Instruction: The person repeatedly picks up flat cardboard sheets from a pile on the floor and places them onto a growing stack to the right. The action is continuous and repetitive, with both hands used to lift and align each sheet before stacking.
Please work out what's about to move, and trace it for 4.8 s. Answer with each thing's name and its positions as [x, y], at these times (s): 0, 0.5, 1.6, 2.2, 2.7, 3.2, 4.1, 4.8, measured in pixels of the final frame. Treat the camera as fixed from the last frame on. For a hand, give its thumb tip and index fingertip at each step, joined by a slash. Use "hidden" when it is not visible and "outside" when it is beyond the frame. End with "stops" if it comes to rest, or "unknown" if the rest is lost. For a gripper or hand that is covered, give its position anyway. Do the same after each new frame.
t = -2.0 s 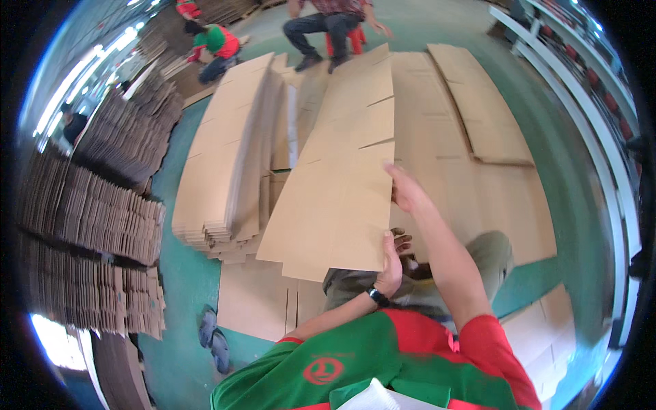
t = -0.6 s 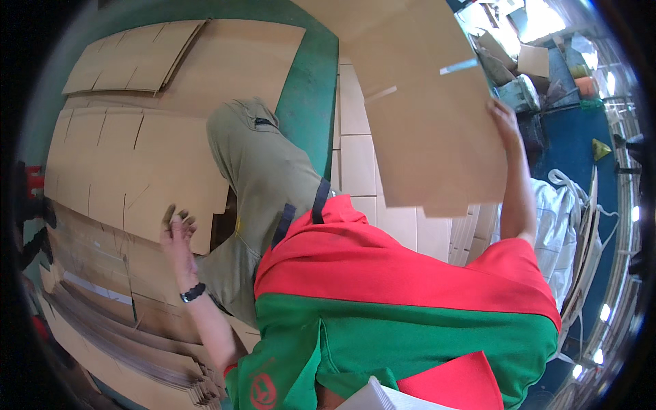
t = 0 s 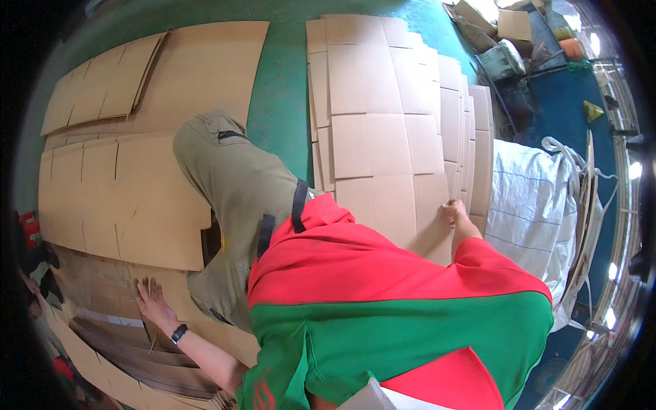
slotted flat cardboard sheet: [377, 138] [297, 155] [297, 155] [297, 155] [297, 155] hidden hidden hidden
slotted flat cardboard sheet: [102, 371] [102, 371] [132, 332] [127, 214] [232, 14] [335, 103] [316, 147] [316, 147]
left hand: [138, 286]/[138, 280] [197, 356]/[193, 348] [184, 302]/[185, 298] [180, 330]/[181, 324] [156, 296]/[156, 290] [136, 279]/[137, 272] [158, 322]/[159, 320] [212, 389]/[214, 384]
right hand: [442, 208]/[446, 208] [411, 157]/[420, 149] [146, 280]/[150, 269] [148, 121]/[150, 111] outside [458, 152]/[457, 152] [438, 248]/[445, 249] [278, 88]/[280, 83]

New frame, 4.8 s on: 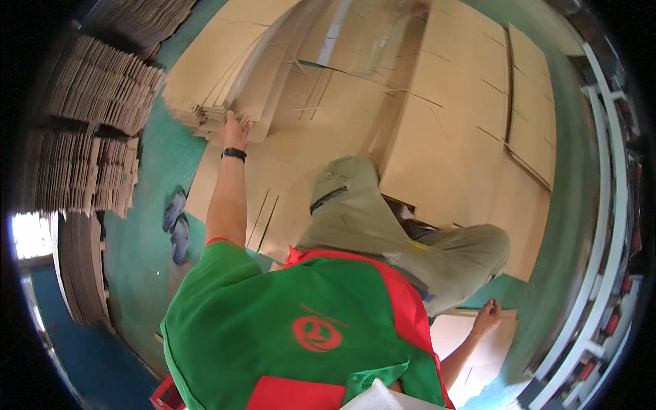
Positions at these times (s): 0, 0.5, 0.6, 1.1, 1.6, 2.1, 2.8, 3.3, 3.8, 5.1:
slotted flat cardboard sheet: [220, 46] [234, 39] [237, 37] [242, 27] [274, 5] [360, 42] [481, 157] [548, 265] [495, 373] [486, 348]
slotted flat cardboard sheet: hidden hidden hidden hidden hidden [250, 26] [250, 26] [250, 26] [250, 26] [255, 49]
left hand: [232, 112]/[234, 115] [202, 103]/[205, 107] [206, 100]/[209, 103] [206, 96]/[211, 98] [224, 78]/[220, 87] [339, 145]/[339, 149] [368, 153]/[364, 150] [464, 236]/[466, 238] [484, 246]/[488, 243] [228, 121]/[235, 128]
right hand: [490, 303]/[491, 302] [486, 307]/[487, 307] [485, 308]/[485, 307] [479, 308]/[481, 306] [471, 313]/[474, 312] [487, 224]/[493, 214] [522, 229]/[519, 221] [556, 351]/[559, 340] outside [499, 310]/[502, 311]

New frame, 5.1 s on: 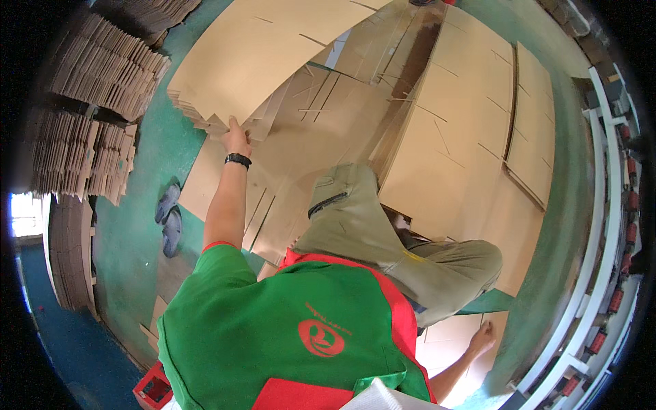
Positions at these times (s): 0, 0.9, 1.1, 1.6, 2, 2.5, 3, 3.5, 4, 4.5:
slotted flat cardboard sheet: [266, 46] [425, 129] [436, 150] [470, 149] [463, 140] [457, 138] [445, 145] [536, 186] [517, 362] [408, 364]
left hand: [232, 117]/[238, 124] [369, 206]/[376, 200] [313, 108]/[329, 76] [297, 87]/[311, 63] [277, 95]/[286, 66] [277, 85]/[283, 44] [345, 142]/[337, 145] [421, 189]/[414, 196] [487, 322]/[481, 321] [481, 195]/[483, 194]
right hand: [486, 323]/[488, 324] [437, 178]/[437, 177] [464, 213]/[460, 209] [455, 219]/[451, 215] [450, 224]/[445, 221] [460, 218]/[458, 211] [462, 220]/[459, 213] [553, 283]/[556, 268] outside [300, 398]/[296, 396]

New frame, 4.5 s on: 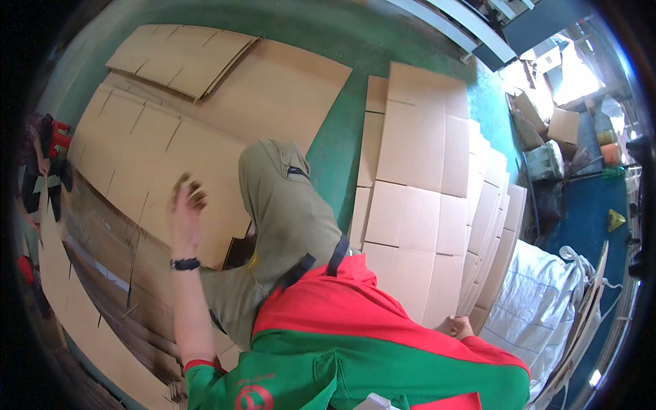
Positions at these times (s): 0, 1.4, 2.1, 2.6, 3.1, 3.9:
slotted flat cardboard sheet: [420, 195] [412, 280] stops
slotted flat cardboard sheet: [82, 313] [130, 211] [117, 260] [100, 233] [138, 155] [218, 157]
left hand: [184, 186]/[189, 177] [180, 262]/[180, 262] [185, 284]/[182, 276] [204, 241]/[202, 235] [178, 231]/[193, 210] [205, 157]/[203, 145]
right hand: [449, 314]/[447, 317] [235, 157]/[235, 145] [230, 120]/[239, 112] [176, 111]/[181, 104] [341, 39]/[324, 25] [536, 96]/[528, 84]

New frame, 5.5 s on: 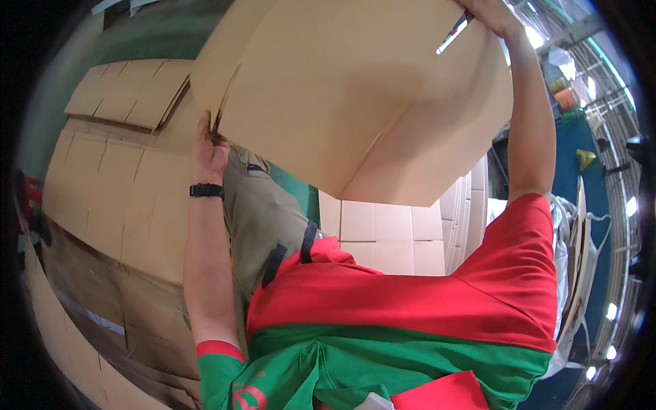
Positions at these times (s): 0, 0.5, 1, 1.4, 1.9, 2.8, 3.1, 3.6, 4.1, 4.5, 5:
slotted flat cardboard sheet: [343, 87] [353, 85] [311, 90] [204, 69] [163, 82] [130, 201] [131, 204] [127, 205] [153, 231] stops
slotted flat cardboard sheet: [67, 343] [67, 343] [67, 343] [67, 343] [67, 343] [67, 343] [67, 343] [67, 343] outside outside [122, 270]
left hand: [202, 112]/[207, 108] [201, 84]/[207, 80] [174, 108]/[175, 107] [150, 124]/[141, 126] [121, 147]/[112, 147] [197, 259]/[205, 251] [166, 263]/[165, 262] [174, 256]/[171, 256] [175, 396]/[177, 387] [179, 344]/[177, 343] [205, 302]/[212, 283]
right hand: outside [463, 7]/[457, 5] outside outside [347, 39]/[343, 33] [182, 99]/[192, 96] [179, 117]/[186, 107] [187, 152]/[177, 137] [203, 161]/[195, 151] [171, 262]/[169, 255] [141, 205]/[141, 181]

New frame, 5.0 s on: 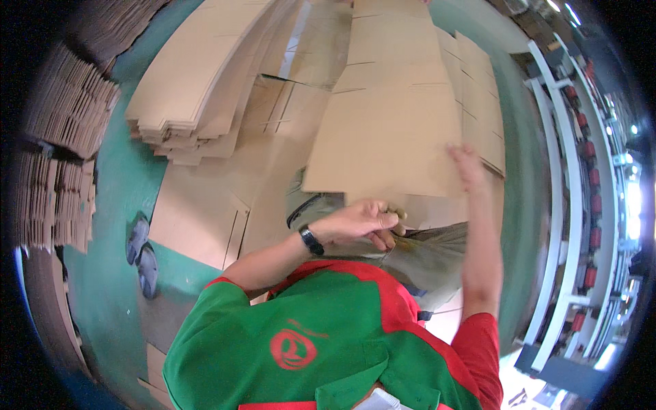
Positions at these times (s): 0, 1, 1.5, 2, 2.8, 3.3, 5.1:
slotted flat cardboard sheet: [390, 108] [516, 192] [522, 209] [511, 209] [504, 261] [499, 264] [481, 232]
left hand: [397, 215]/[401, 220] [431, 135]/[426, 128] [459, 159]/[452, 149] [461, 192]/[455, 179] [454, 194]/[453, 187] [453, 230]/[455, 230] [439, 237]/[436, 233]
right hand: [447, 145]/[455, 142] [595, 257]/[595, 240] [587, 297]/[589, 282] [571, 325]/[573, 314] [564, 328]/[564, 321] [562, 329]/[561, 324] [468, 266]/[478, 250]

